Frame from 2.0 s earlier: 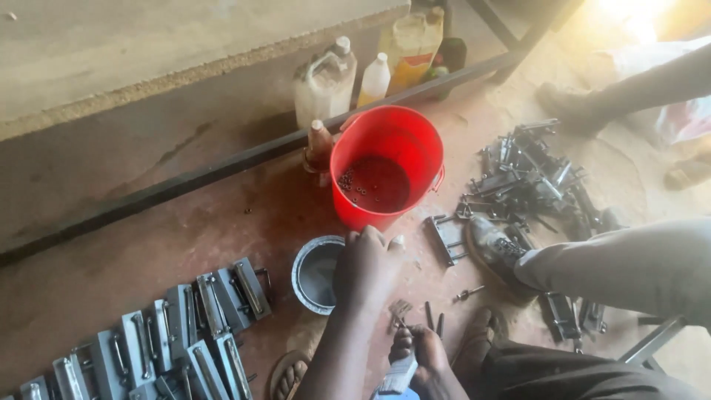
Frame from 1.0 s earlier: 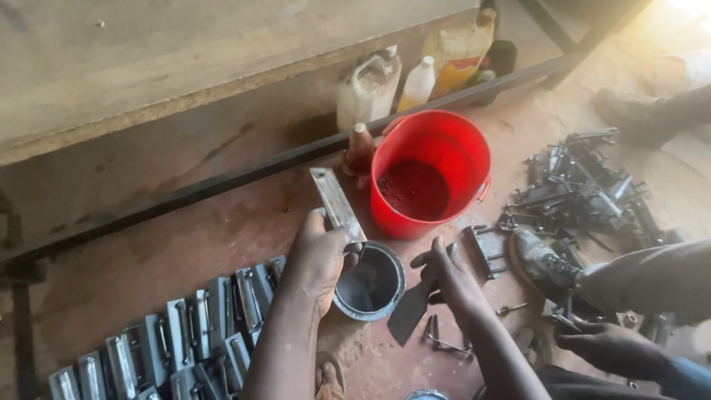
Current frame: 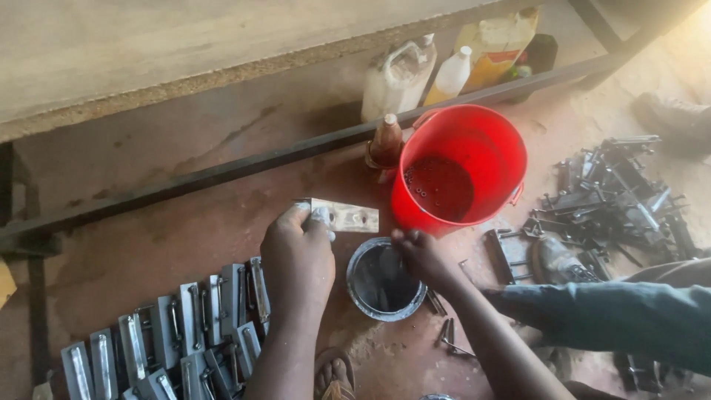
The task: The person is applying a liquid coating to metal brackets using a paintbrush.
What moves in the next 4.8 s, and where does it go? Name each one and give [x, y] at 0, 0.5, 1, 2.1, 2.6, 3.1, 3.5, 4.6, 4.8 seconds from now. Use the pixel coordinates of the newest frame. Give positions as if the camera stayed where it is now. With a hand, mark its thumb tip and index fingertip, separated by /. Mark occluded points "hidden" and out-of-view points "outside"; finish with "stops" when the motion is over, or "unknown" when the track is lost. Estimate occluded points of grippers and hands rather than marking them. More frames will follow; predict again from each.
grey paintbrush: [398, 267] [370, 272] [425, 255] [508, 195] [497, 197] [522, 187] [446, 196] [458, 209] [473, 197]
metal angle bracket with holes: [342, 218] [338, 213] [365, 201] [379, 200] [381, 194] [375, 201] [401, 226] [386, 220] [371, 209]
left hand: [322, 220]/[318, 212] [316, 216]/[313, 208] [325, 221]/[328, 203] [330, 214]/[330, 199] [340, 212]/[339, 199] [327, 205]/[325, 198] [354, 221]/[357, 213] [350, 214]/[351, 205] [330, 213]/[330, 205]
right hand: [393, 228]/[395, 242] [377, 280]/[378, 275] [455, 229]/[447, 246] [543, 181]/[524, 201] [535, 183]/[516, 197] [552, 173]/[533, 191] [493, 177]/[470, 194] [479, 197]/[482, 219] [510, 173]/[493, 189]

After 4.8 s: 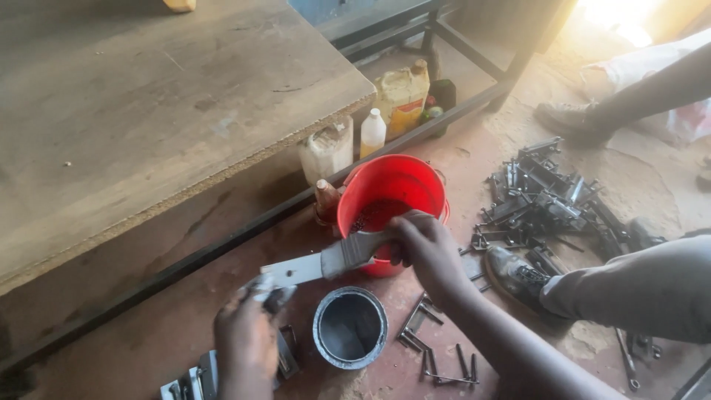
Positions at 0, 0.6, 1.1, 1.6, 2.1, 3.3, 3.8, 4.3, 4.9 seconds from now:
grey paintbrush: [369, 244] [356, 244] [384, 219] [414, 239] [349, 308] [392, 248] [353, 250] [351, 227] [335, 247]
metal angle bracket with holes: [304, 270] [345, 267] [315, 262] [318, 261] [381, 276] [313, 270] [334, 280] [322, 268] [321, 268]
left hand: [268, 283]/[268, 276] [297, 277]/[298, 267] [282, 280]/[283, 267] [269, 276]/[268, 265] [334, 296]/[341, 285] [266, 300]/[274, 288] [291, 279]/[306, 286] [266, 276]/[283, 288] [274, 276]/[291, 286]
right hand: [391, 220]/[383, 234] [388, 215]/[379, 232] [411, 200]/[404, 216] [432, 217]/[426, 229] [356, 282]/[355, 274] [392, 218]/[396, 237] [369, 229]/[364, 242] [374, 207]/[371, 223] [358, 228]/[357, 246]

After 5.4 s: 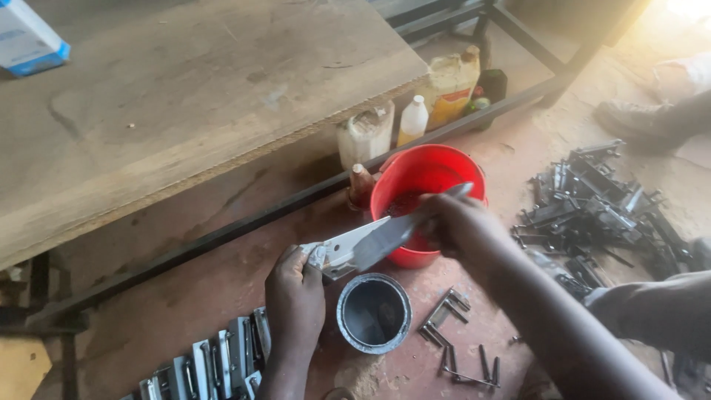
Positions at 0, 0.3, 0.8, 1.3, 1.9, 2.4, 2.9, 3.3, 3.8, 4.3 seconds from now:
grey paintbrush: [402, 227] [433, 210] [445, 194] [450, 188] [418, 212] [440, 201] [415, 198] [447, 213] [408, 243] [395, 244]
metal angle bracket with holes: [347, 248] [349, 246] [342, 244] [348, 250] [355, 252] [349, 252] [358, 252] [349, 251] [371, 258] [368, 257]
left hand: [313, 260]/[322, 264] [304, 248]/[321, 262] [285, 251]/[304, 254] [292, 251]/[313, 263] [309, 247]/[327, 260] [298, 246]/[317, 259] [307, 247]/[327, 263] [307, 252]/[321, 263] [343, 264]/[353, 271] [342, 262]/[350, 272]
right hand: [429, 201]/[427, 214] [442, 192]/[443, 211] [455, 183]/[449, 194] [465, 177]/[457, 189] [426, 199]/[419, 208] [447, 183]/[449, 208] [439, 184]/[429, 198] [454, 192]/[454, 211] [417, 217]/[413, 228] [412, 212]/[414, 231]

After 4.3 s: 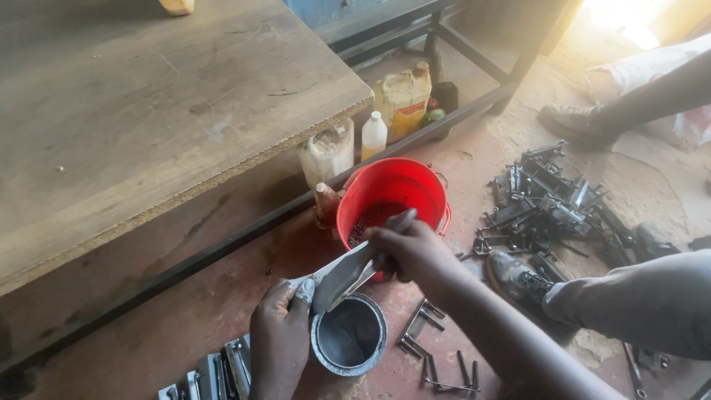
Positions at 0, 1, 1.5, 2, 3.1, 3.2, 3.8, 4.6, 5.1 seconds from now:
grey paintbrush: [358, 262] [403, 238] [410, 229] [399, 224] [381, 230] [368, 242] [373, 245] [410, 214] [328, 305]
metal angle bracket with holes: [333, 278] [315, 272] [320, 274] [322, 270] [326, 274] [324, 271] [318, 265] [315, 270] [352, 286]
left hand: [307, 286]/[316, 296] [266, 279]/[274, 280] [269, 280]/[278, 282] [266, 278]/[276, 279] [282, 277]/[295, 279] [287, 276]/[298, 280] [275, 276]/[285, 274] [258, 277]/[272, 282] [295, 292]/[300, 315]
right hand: [372, 229]/[376, 248] [414, 212]/[417, 223] [420, 209]/[423, 222] [418, 200]/[426, 220] [403, 198]/[407, 218] [389, 207]/[396, 229] [387, 218]/[389, 235] [411, 198]/[412, 216] [328, 298]/[331, 295]

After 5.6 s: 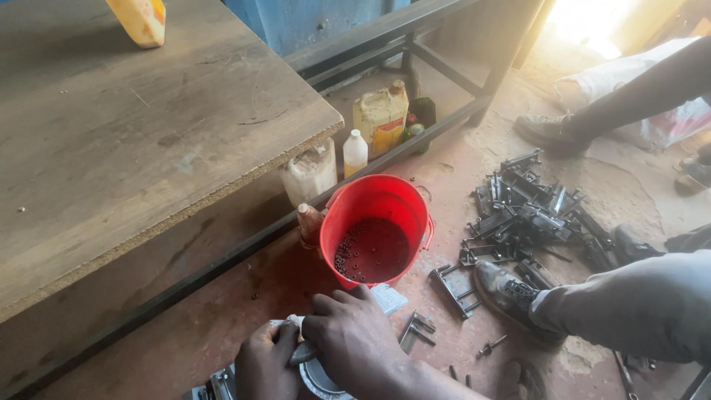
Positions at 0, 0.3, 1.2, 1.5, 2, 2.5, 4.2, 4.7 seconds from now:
grey paintbrush: [307, 353] [331, 339] [353, 270] [356, 252] [357, 256] [340, 272] hidden outside
metal angle bracket with holes: [350, 311] [361, 292] [333, 350] [322, 335] [296, 312] [289, 310] [319, 311] [315, 322]
left hand: [290, 324]/[300, 350] [285, 327]/[299, 299] [303, 334]/[315, 330] [280, 330]/[291, 320] [249, 314]/[249, 309] [241, 318]/[244, 314] [279, 310]/[285, 310] [272, 331]/[283, 320]
right hand: [312, 335]/[322, 342] [331, 323]/[329, 321] [332, 290]/[346, 284] [370, 215]/[369, 254] [366, 240]/[369, 256] [347, 256]/[346, 279] unknown

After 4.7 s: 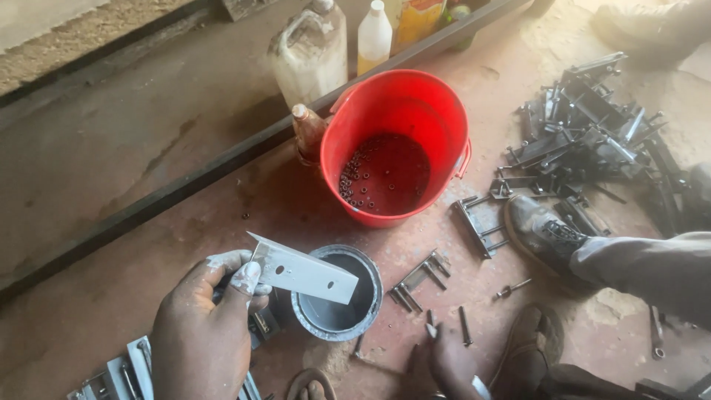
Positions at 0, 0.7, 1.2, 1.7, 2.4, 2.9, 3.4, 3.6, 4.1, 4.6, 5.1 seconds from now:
grey paintbrush: [480, 386] [454, 306] [529, 199] [458, 224] [430, 238] [417, 252] [412, 261] [414, 255] [404, 257] [406, 262] [399, 267]
metal angle bracket with holes: [304, 272] [317, 259] [372, 263] [337, 249] [331, 257] [328, 262] [327, 262] [328, 260] [323, 258] [317, 253] [320, 259]
dark two-pronged U-bolt: [448, 331] [435, 287] [518, 266] [399, 278] [375, 286] [357, 308] [350, 321] [351, 312] [349, 315] [341, 308] [339, 315]
left hand: [243, 283]/[260, 268] [250, 265]/[267, 247] [290, 241]/[311, 229] [256, 225]/[281, 203] [260, 227]/[288, 220] [265, 226]/[287, 222] [269, 233]/[288, 219] [269, 231]/[288, 218] [264, 235]/[281, 217] [249, 227]/[267, 213] [271, 231]/[284, 225]
right hand: [431, 339]/[441, 339] [434, 268]/[435, 271] [480, 216]/[516, 237] [418, 236]/[432, 255] [399, 248]/[411, 253] [388, 267]/[391, 270] [376, 273]/[386, 283] [381, 270]/[385, 272] [364, 277]/[385, 277] [369, 268]/[403, 294] [360, 275]/[391, 298]

